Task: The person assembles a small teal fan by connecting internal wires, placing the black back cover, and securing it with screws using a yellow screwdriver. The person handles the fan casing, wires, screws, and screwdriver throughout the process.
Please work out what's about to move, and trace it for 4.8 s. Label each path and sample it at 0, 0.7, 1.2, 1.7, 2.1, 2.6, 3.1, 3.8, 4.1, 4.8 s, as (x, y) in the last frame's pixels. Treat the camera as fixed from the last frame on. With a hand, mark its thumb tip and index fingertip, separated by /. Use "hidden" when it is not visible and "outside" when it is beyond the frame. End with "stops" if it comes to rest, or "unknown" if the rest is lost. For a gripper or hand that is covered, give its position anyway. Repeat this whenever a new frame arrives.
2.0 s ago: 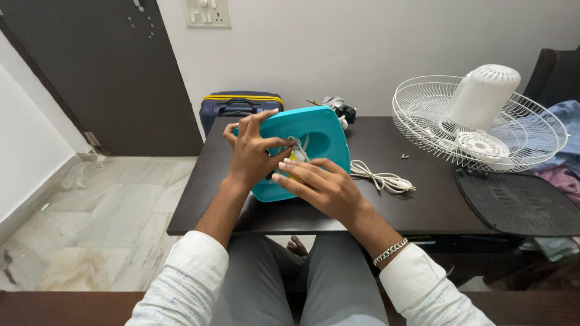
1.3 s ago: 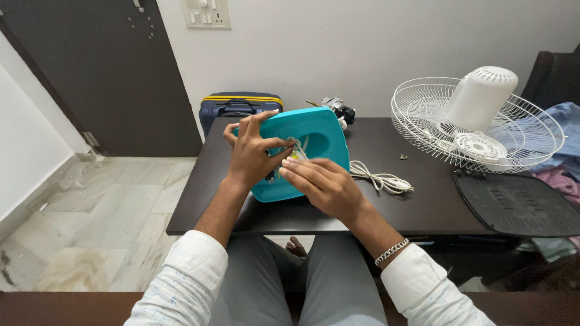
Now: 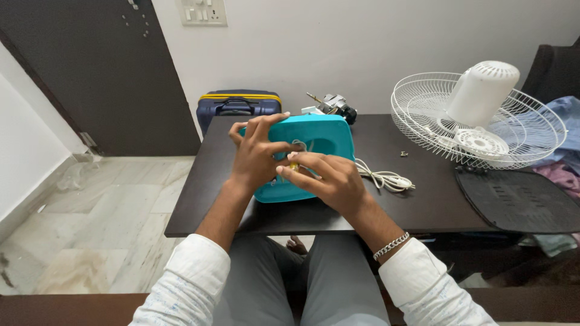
yellow screwdriver: (295, 167) (293, 166) (301, 172) (301, 171) (305, 173) (363, 152) (434, 177) (441, 191) stops
left hand: (297, 160)/(295, 152) (301, 163)/(296, 154) (299, 162)/(295, 154) (302, 160)/(294, 155) (301, 160)/(296, 152) (303, 163)/(293, 149) (301, 161)/(294, 149) (252, 170)/(235, 144) (255, 172)/(242, 143) (254, 167)/(244, 140)
right hand: (294, 174)/(282, 170) (290, 180)/(282, 174) (295, 184)/(283, 180) (297, 188)/(289, 183) (299, 184)/(298, 183) (355, 178)/(363, 173) (433, 188)/(432, 181) (376, 192)/(376, 175) (396, 191)/(394, 181) (339, 207)/(346, 189)

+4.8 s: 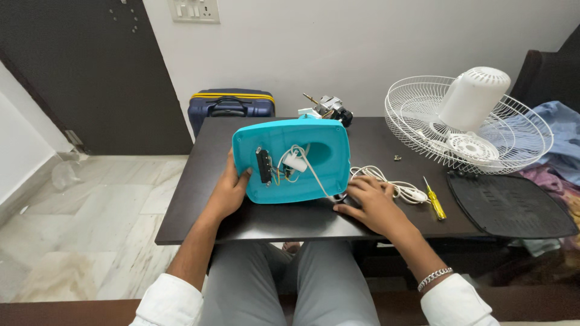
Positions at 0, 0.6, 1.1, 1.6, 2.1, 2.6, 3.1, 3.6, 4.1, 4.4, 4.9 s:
white bundled power cord: (388, 186) (368, 175) (368, 171) (397, 179) stops
black vented cover plate: (511, 205) (511, 205) (511, 205) (511, 205) (511, 205) (506, 213) (502, 216) (498, 215) (408, 226) (376, 237) (356, 244)
small black rubber foot: hidden hidden hidden hidden (475, 176) (470, 182) (466, 184) (453, 185) (366, 198) (338, 208) (322, 204)
small black rubber foot: hidden hidden hidden hidden (467, 174) (462, 182) (459, 184) (446, 186) (360, 203) (332, 213) (316, 204)
small black rubber foot: hidden hidden hidden hidden (460, 173) (454, 182) (452, 184) (439, 189) (353, 208) (326, 218) (308, 206)
small black rubber foot: hidden hidden hidden hidden (453, 174) (447, 183) (444, 185) (432, 194) (346, 216) (319, 225) (297, 209)
left hand: (250, 169)/(239, 141) (250, 168)/(232, 136) (249, 170)/(235, 140) (251, 166)/(230, 137) (245, 149)/(221, 132) (339, 195)/(333, 182) (345, 211)/(340, 197) (332, 212)/(327, 195) (339, 221)/(340, 216) (333, 226)/(337, 223) (307, 213)/(314, 224)
right hand: (336, 210)/(343, 192) (364, 163)/(362, 157) (358, 162)/(356, 150) (416, 167)/(422, 165) (477, 193)/(490, 186) (487, 211)/(503, 203) (523, 237)/(527, 236) (534, 236)/(533, 229) (442, 243)/(438, 235) (411, 260)/(407, 256) (388, 238)/(395, 236)

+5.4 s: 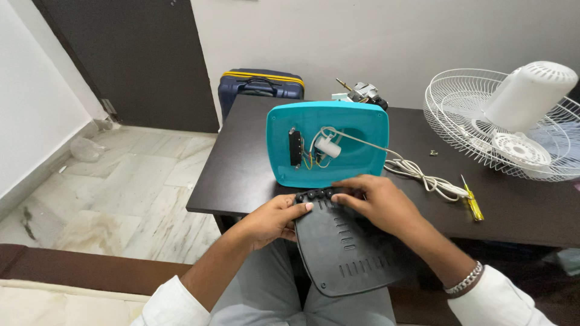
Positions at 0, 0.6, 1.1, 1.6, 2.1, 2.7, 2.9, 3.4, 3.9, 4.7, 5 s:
white bundled power cord: (425, 178) (425, 178) (426, 162) (429, 155) stops
black vented cover plate: (356, 241) (363, 240) (378, 243) (390, 245) (397, 239) stops
small black rubber foot: (329, 193) (372, 188) (429, 178) (431, 179) (436, 183) stops
small black rubber foot: (320, 194) (323, 194) (336, 195) (346, 195) (353, 190) (358, 190) (360, 190) (407, 189) (445, 185) (449, 183) (449, 183)
small black rubber foot: (311, 195) (315, 195) (327, 195) (336, 195) (343, 191) (346, 189) (347, 190) (348, 191) (352, 191) stops
small black rubber foot: (300, 197) (303, 197) (315, 196) (324, 196) (331, 191) (334, 190) stops
left hand: (309, 204)/(313, 213) (313, 203)/(317, 213) (325, 203)/(329, 212) (334, 203)/(338, 213) (342, 200)/(343, 210) (344, 197)/(347, 194) (348, 198)/(351, 199) (344, 196)/(344, 191) stops
right hand: (336, 200)/(336, 186) (371, 193)/(372, 182) (429, 181)/(428, 175) (428, 184)/(428, 176) (432, 194)/(434, 177) (372, 195)/(369, 183) (363, 197)/(359, 183) (406, 194)/(405, 184) (445, 189)/(447, 183) (362, 193)/(358, 180) (360, 201)/(359, 189)

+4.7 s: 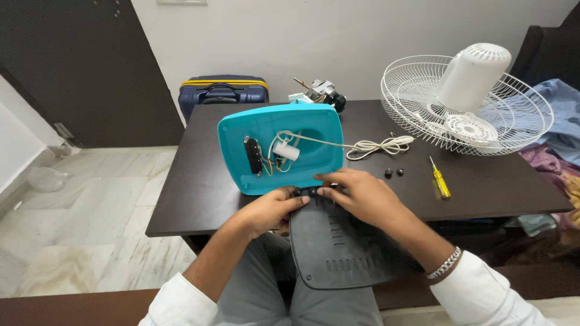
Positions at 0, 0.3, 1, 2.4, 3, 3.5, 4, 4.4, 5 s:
black vented cover plate: (353, 237) (353, 234) (354, 234) (353, 236) (352, 236) (353, 238) (354, 235) (356, 208) (350, 223)
small black rubber foot: (313, 192) (314, 195) (411, 179) (405, 179) stops
small black rubber foot: (297, 192) (297, 191) (296, 191) (297, 193) (363, 167) (383, 168) stops
left hand: (308, 198)/(313, 196) (306, 198)/(310, 193) (306, 196)/(308, 193) (308, 200)/(311, 199) (308, 201)/(308, 191) (307, 202)/(309, 189) (307, 199)/(308, 190) (289, 187)/(294, 178) (318, 291)/(342, 287)
right hand: (321, 193)/(317, 180) (321, 201)/(319, 189) (413, 182)/(416, 174) (304, 194)/(301, 185) (366, 173)/(363, 160) (385, 171)/(384, 163) (395, 155)/(398, 151) (430, 179)/(414, 183) (426, 223)/(372, 209)

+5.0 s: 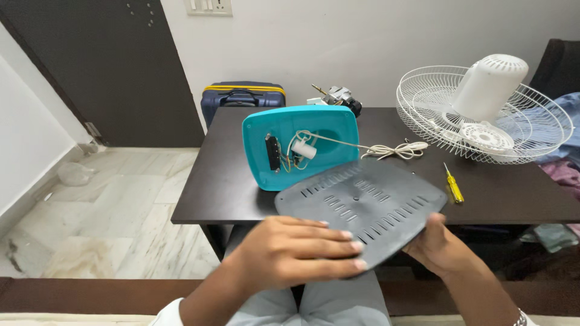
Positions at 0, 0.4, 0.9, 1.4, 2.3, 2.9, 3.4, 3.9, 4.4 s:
black vented cover plate: (361, 210) (365, 231) (321, 222) (305, 177) (298, 152) (300, 143) (248, 115) (281, 155) (301, 156)
left hand: (329, 265)/(351, 260) (343, 234)/(343, 196) (288, 193)/(284, 169) (263, 171)/(252, 150) (247, 153)/(235, 138) (249, 158)/(245, 151) (274, 179)/(266, 165) (242, 173)/(228, 152) (252, 169)/(245, 161)
right hand: (433, 214)/(382, 203) (397, 220)/(394, 216) (353, 217)/(347, 204) (336, 196)/(357, 165) (345, 144)/(354, 125) (370, 129)/(390, 117) (306, 173)/(319, 153) (337, 153)/(338, 140) (346, 152)/(362, 122)

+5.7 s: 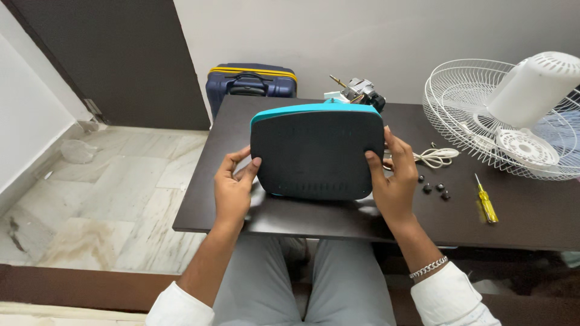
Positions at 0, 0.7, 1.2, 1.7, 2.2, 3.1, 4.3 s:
black vented cover plate: (316, 156) (317, 157) (311, 165) (304, 174) (305, 223) (312, 162) (318, 158)
left hand: (257, 159)/(253, 151) (259, 160)/(253, 151) (252, 164)/(247, 155) (235, 163)/(234, 150) (338, 208)/(351, 183) (266, 162)/(249, 143) (256, 154)/(256, 141)
right hand: (366, 153)/(383, 128) (366, 157)/(384, 132) (364, 165)/(385, 141) (362, 184)/(395, 164) (341, 214)/(361, 185) (376, 169)/(385, 152) (377, 156)/(383, 135)

